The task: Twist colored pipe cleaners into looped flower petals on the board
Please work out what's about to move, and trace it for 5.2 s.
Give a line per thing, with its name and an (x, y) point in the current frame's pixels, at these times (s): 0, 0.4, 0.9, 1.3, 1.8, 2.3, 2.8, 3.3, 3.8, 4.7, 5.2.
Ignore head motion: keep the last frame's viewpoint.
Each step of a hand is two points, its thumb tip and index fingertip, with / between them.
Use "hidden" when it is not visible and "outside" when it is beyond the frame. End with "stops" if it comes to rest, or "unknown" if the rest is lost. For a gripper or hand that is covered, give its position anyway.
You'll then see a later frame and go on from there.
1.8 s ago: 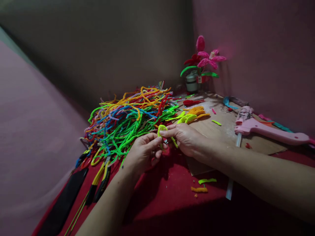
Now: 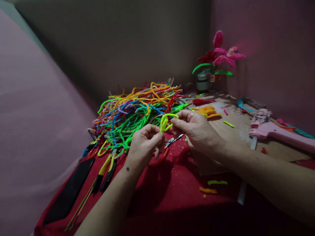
neon yellow pipe cleaner: (165, 122) (167, 123) (167, 123) (167, 123) (165, 125) (167, 123) (167, 124) (169, 123) (167, 124) (173, 130) (172, 131)
left hand: (166, 136)/(162, 135) (168, 136)/(164, 136) (167, 135)/(163, 136) (167, 136)/(164, 136) (166, 136)/(162, 134) (169, 136)/(164, 135) (170, 137)/(164, 135) (171, 134)/(166, 131) (171, 134)/(168, 132) (171, 137)/(167, 140) (172, 135)/(170, 133)
right hand: (169, 120)/(173, 123) (168, 130)/(171, 132) (169, 129)/(169, 130) (170, 128)/(169, 130) (169, 132)/(170, 137) (172, 127)/(172, 130) (172, 129)/(173, 132) (168, 130)/(170, 135) (169, 131)/(170, 137) (173, 115)/(170, 124) (170, 122)/(170, 129)

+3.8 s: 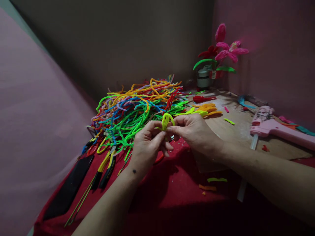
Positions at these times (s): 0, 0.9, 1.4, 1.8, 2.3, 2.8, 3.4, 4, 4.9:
neon yellow pipe cleaner: (167, 121) (172, 127) (172, 127) (171, 128) (171, 128) (168, 129) (166, 129) (169, 131) (171, 130)
left hand: (171, 131)/(167, 129) (170, 134)/(167, 137) (172, 132)/(170, 130) (169, 135)/(168, 140) (169, 136)/(168, 141) (170, 132)/(170, 137) (169, 135)/(166, 139) (169, 137)/(169, 140) (170, 140)/(169, 145)
right hand: (169, 128)/(170, 134) (173, 111)/(170, 121) (169, 118)/(170, 126) (169, 119)/(174, 126) (170, 121)/(173, 125) (169, 123)/(170, 127) (168, 123)/(171, 130) (166, 123)/(174, 130) (170, 118)/(175, 125)

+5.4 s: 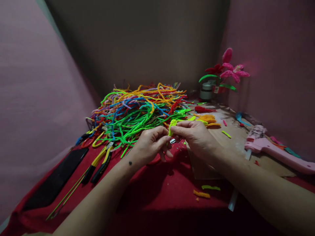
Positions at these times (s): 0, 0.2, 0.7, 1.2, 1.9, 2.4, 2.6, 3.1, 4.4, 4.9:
neon yellow pipe cleaner: (172, 127) (171, 130) (166, 136) (165, 140) (164, 135) (167, 127) (165, 125) (167, 124) (170, 128) (173, 128)
left hand: (174, 138)/(172, 141) (171, 133)/(168, 130) (167, 128)/(165, 130) (169, 131)/(166, 135) (168, 132)/(165, 135) (171, 137)/(168, 134) (168, 134)/(164, 136) (166, 134)/(167, 134) (167, 135)/(170, 138) (169, 135)/(172, 138)
right hand: (172, 128)/(174, 134) (170, 129)/(172, 138) (165, 139)/(172, 149) (164, 144)/(169, 152) (163, 140)/(169, 150) (169, 130)/(169, 131) (166, 134)/(169, 132) (168, 133)/(171, 135) (171, 133)/(172, 135) (174, 134)/(174, 135)

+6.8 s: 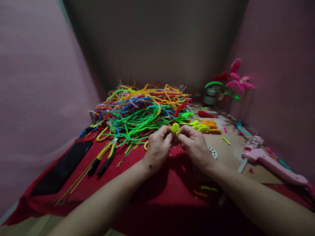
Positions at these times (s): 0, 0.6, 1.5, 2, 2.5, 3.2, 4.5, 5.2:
neon yellow pipe cleaner: (176, 129) (172, 127) (172, 129) (170, 133) (171, 135) (172, 134) (172, 140) (175, 132)
left hand: (174, 134)/(178, 135) (176, 130)/(176, 131) (176, 135)/(175, 131) (175, 135)/(172, 137) (176, 133)/(174, 140) (177, 136)/(175, 139) (174, 132)/(170, 135) (179, 135)/(174, 138)
right hand: (178, 137)/(179, 139) (175, 134)/(172, 135) (175, 136)/(178, 142) (172, 142)/(177, 146) (173, 142)/(176, 146) (176, 145)/(180, 147) (172, 147)/(176, 151) (174, 140)/(180, 144)

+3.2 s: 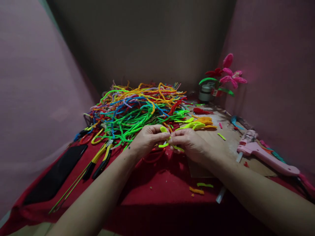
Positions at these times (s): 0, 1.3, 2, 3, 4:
neon yellow pipe cleaner: (166, 133) (167, 139) (169, 131) (169, 130) (172, 127)
right hand: (170, 144)/(174, 146) (166, 146)/(171, 149) (169, 139)/(174, 143) (172, 141)/(171, 142) (173, 132)/(173, 133)

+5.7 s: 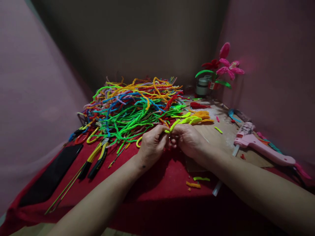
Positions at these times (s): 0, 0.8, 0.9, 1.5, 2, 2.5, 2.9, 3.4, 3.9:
neon yellow pipe cleaner: (173, 126) (170, 119) (169, 121) (163, 131) (162, 135) (162, 135) (163, 132) (164, 131) (165, 134)
left hand: (169, 135)/(171, 134) (167, 126)/(164, 125) (167, 126)/(165, 128) (165, 134)/(168, 126) (167, 132)/(165, 135) (164, 127)/(164, 131) (162, 123)/(162, 127) (169, 131)/(167, 133) (165, 127)/(162, 128)
right hand: (174, 136)/(174, 135) (168, 127)/(166, 128) (167, 127)/(165, 130) (162, 142)/(168, 144) (162, 144)/(167, 145) (163, 142)/(169, 144) (163, 141)/(166, 145) (165, 139)/(170, 143) (166, 141)/(167, 146)

